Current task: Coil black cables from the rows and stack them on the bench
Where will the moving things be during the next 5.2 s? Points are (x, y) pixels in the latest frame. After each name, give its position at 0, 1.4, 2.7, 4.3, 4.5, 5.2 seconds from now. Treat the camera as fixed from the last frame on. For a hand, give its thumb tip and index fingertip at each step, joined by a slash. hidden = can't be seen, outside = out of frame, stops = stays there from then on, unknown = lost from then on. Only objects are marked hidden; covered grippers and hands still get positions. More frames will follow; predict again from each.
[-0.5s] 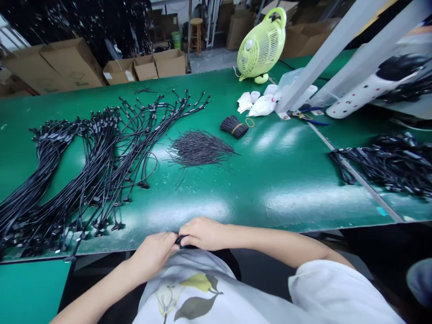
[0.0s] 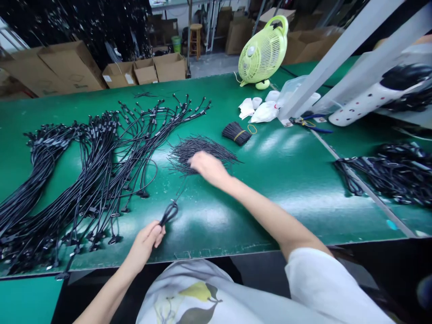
black cable: (166, 218) (153, 267) (132, 274) (278, 187) (307, 180) hidden
left hand: (165, 226)/(167, 236) (166, 240)/(173, 242) (129, 240)/(149, 246) (125, 211)/(122, 198) (120, 195)/(124, 194) outside/(8, 301)
right hand: (190, 172)/(187, 172) (167, 257)/(158, 249) (156, 248)/(163, 250) (277, 188)/(286, 196) (293, 179)/(289, 178) (89, 124)/(86, 129)

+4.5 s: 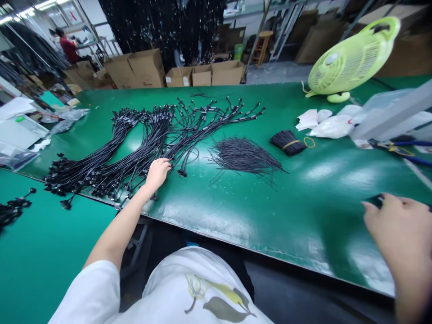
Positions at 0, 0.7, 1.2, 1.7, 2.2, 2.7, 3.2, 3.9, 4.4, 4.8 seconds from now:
black cable: (378, 202) hidden hidden (392, 212) stops
black cable: hidden (143, 142) (156, 184) (155, 170) (176, 199) (175, 201) (189, 219) (187, 223) (203, 227) (200, 198)
left hand: (169, 165)/(171, 166) (105, 190)/(110, 195) (131, 191)/(136, 192) (109, 188)/(123, 177) (174, 205)/(180, 208) (168, 203)/(174, 213) (189, 224)/(198, 231) (195, 213)/(194, 223) (202, 229)/(196, 233) (199, 202)/(197, 211)
right hand: (356, 197)/(351, 197) (178, 101)/(173, 105) (193, 189)/(195, 192) (208, 180)/(204, 175) (184, 220)/(192, 220) (181, 184)/(184, 195) (193, 181)/(181, 188) (206, 208)/(194, 204) (204, 229)/(207, 231) (260, 152)/(257, 152)

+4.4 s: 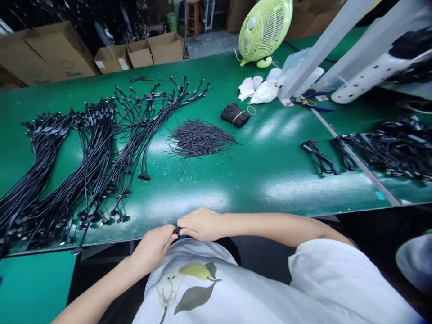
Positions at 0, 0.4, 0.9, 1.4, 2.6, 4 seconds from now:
black cable: (178, 231) (167, 203) (170, 201) (175, 209) (155, 203) (158, 213)
black twist tie: hidden hidden (220, 152) hidden (155, 205) (158, 214)
left hand: (177, 234)/(173, 241) (165, 209)/(167, 218) (171, 204)/(177, 203) (172, 216)/(176, 215) (156, 214)/(164, 209) (157, 223)/(166, 211)
right hand: (179, 234)/(184, 232) (212, 134)/(210, 134) (219, 152)/(219, 155) (172, 224)/(170, 220) (158, 213)/(165, 216) (158, 200)/(155, 196)

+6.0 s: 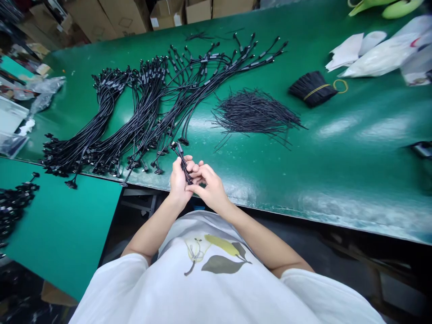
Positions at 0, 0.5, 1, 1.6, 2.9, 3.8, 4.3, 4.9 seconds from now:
black cable: (183, 165) (185, 158) (213, 163) (217, 167) hidden hidden hidden hidden
black cable: hidden hidden hidden hidden (154, 132) (125, 93) (106, 97) (174, 169)
left hand: (179, 156)/(188, 159) (191, 160)/(195, 163) (212, 170)/(213, 174) (216, 165)/(215, 180) (153, 136)/(154, 135) (104, 170)/(107, 177) (51, 187)/(66, 198) (161, 177)/(172, 178)
right hand: (186, 187)/(191, 178) (206, 174)/(208, 168) (205, 163)/(214, 163) (227, 145)/(220, 145) (316, 128)/(303, 128) (185, 88)/(187, 89) (167, 26)/(167, 36) (179, 153)/(188, 150)

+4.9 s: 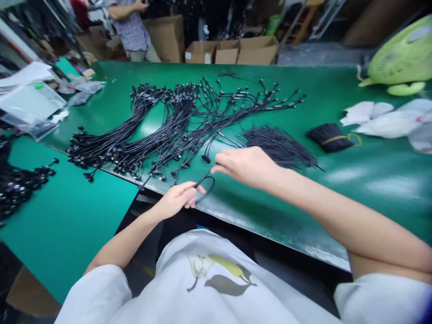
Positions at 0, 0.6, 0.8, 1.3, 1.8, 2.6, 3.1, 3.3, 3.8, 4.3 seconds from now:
black cable: (206, 182) (208, 193) (217, 188) (215, 187) (214, 193) (234, 208) (237, 204) (236, 201) (235, 214) (236, 205)
left hand: (195, 187)/(202, 190) (203, 174)/(205, 179) (213, 191)/(214, 197) (203, 183)/(206, 190) (211, 196)/(214, 204) (230, 207)/(237, 217) (237, 201)/(242, 213) (236, 198)/(234, 209) (240, 209)/(231, 218) (246, 200)/(237, 210)
right hand: (214, 168)/(221, 167) (217, 212)/(223, 215) (223, 186)/(223, 190) (227, 173)/(223, 183) (227, 176)/(222, 187) (230, 174)/(226, 173) (248, 162)/(237, 177) (244, 166)/(237, 173) (240, 210)/(241, 212) (241, 204)/(243, 205)

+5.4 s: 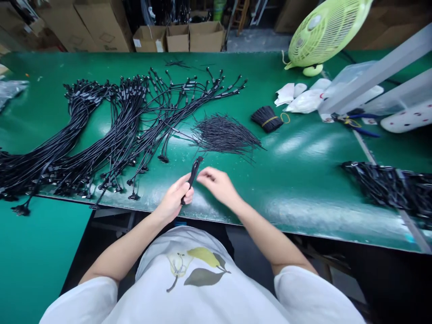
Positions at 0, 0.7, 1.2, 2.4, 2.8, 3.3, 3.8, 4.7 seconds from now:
black cable: (191, 179) (179, 195) (161, 184) (177, 181) (201, 184) (378, 165) hidden hidden
black cable: hidden hidden hidden hidden hidden hidden (163, 125) (137, 121)
left hand: (190, 181)/(195, 175) (177, 201)/(174, 204) (160, 178)/(170, 175) (179, 194)/(184, 184) (203, 196)/(201, 191) (194, 198)/(195, 191) (154, 131)/(156, 126) (120, 143)/(126, 146)
right hand: (203, 174)/(204, 177) (176, 205)/(179, 201) (166, 184)/(169, 188) (179, 191)/(186, 201) (197, 189)/(198, 179) (364, 166)/(366, 173) (307, 157)/(299, 159) (154, 100)/(151, 104)

